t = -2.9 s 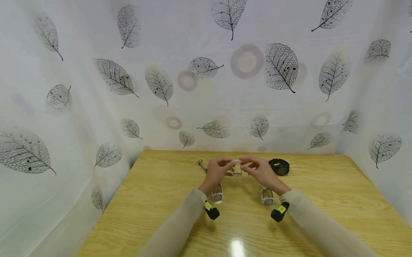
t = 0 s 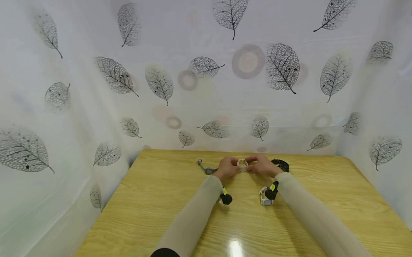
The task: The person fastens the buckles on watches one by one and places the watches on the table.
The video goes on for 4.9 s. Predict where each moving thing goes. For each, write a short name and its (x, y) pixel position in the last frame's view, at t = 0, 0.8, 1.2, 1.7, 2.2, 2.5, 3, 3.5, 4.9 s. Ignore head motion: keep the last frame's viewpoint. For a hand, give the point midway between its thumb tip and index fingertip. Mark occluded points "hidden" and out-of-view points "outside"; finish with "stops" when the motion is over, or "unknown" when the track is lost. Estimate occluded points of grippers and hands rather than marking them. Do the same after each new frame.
left hand: (241, 166) (239, 161) (231, 153) (215, 154) (206, 155) (201, 156) (201, 158) (202, 161) (206, 162)
right hand: (245, 164) (247, 160) (247, 157) (245, 158) (236, 158) (229, 160) (224, 161) (221, 164) (219, 160)

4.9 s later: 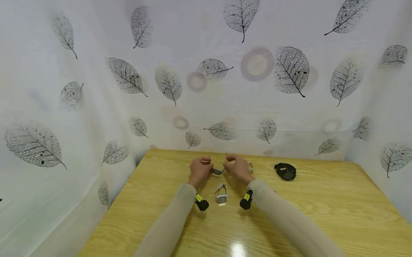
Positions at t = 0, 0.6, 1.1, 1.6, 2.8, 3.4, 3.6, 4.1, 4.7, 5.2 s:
gray-blue strap watch: (217, 172) (223, 168) (227, 170) (227, 173) stops
left hand: (211, 164) (218, 158) (219, 157) (216, 155) (221, 165) (222, 165) (223, 165) (223, 161) (223, 164) (222, 167)
right hand: (225, 161) (229, 154) (231, 151) (231, 153) (226, 165) (225, 165) (226, 164) (226, 165) (226, 167) (226, 168)

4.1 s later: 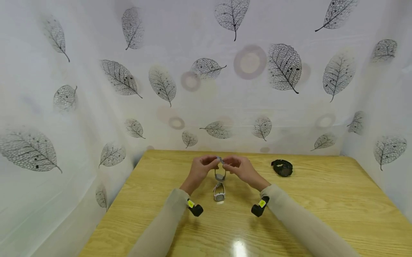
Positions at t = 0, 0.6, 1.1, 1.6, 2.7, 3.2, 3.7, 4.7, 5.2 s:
left hand: (219, 160) (219, 163) (218, 166) (218, 166) (218, 164) (220, 168) (219, 165) (223, 167) (223, 168)
right hand: (222, 163) (222, 166) (222, 167) (222, 167) (221, 168) (220, 169) (220, 172) (222, 159) (222, 161)

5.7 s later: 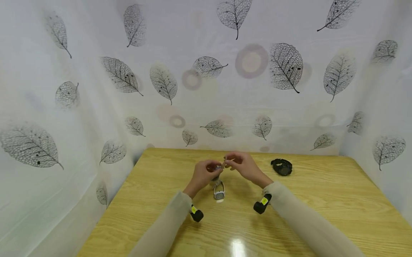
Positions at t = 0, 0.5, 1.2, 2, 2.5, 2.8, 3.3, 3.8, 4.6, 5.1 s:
right hand: (224, 160) (225, 160) (224, 160) (225, 159) (225, 159) (224, 164) (226, 170) (224, 170) (223, 168) (222, 167)

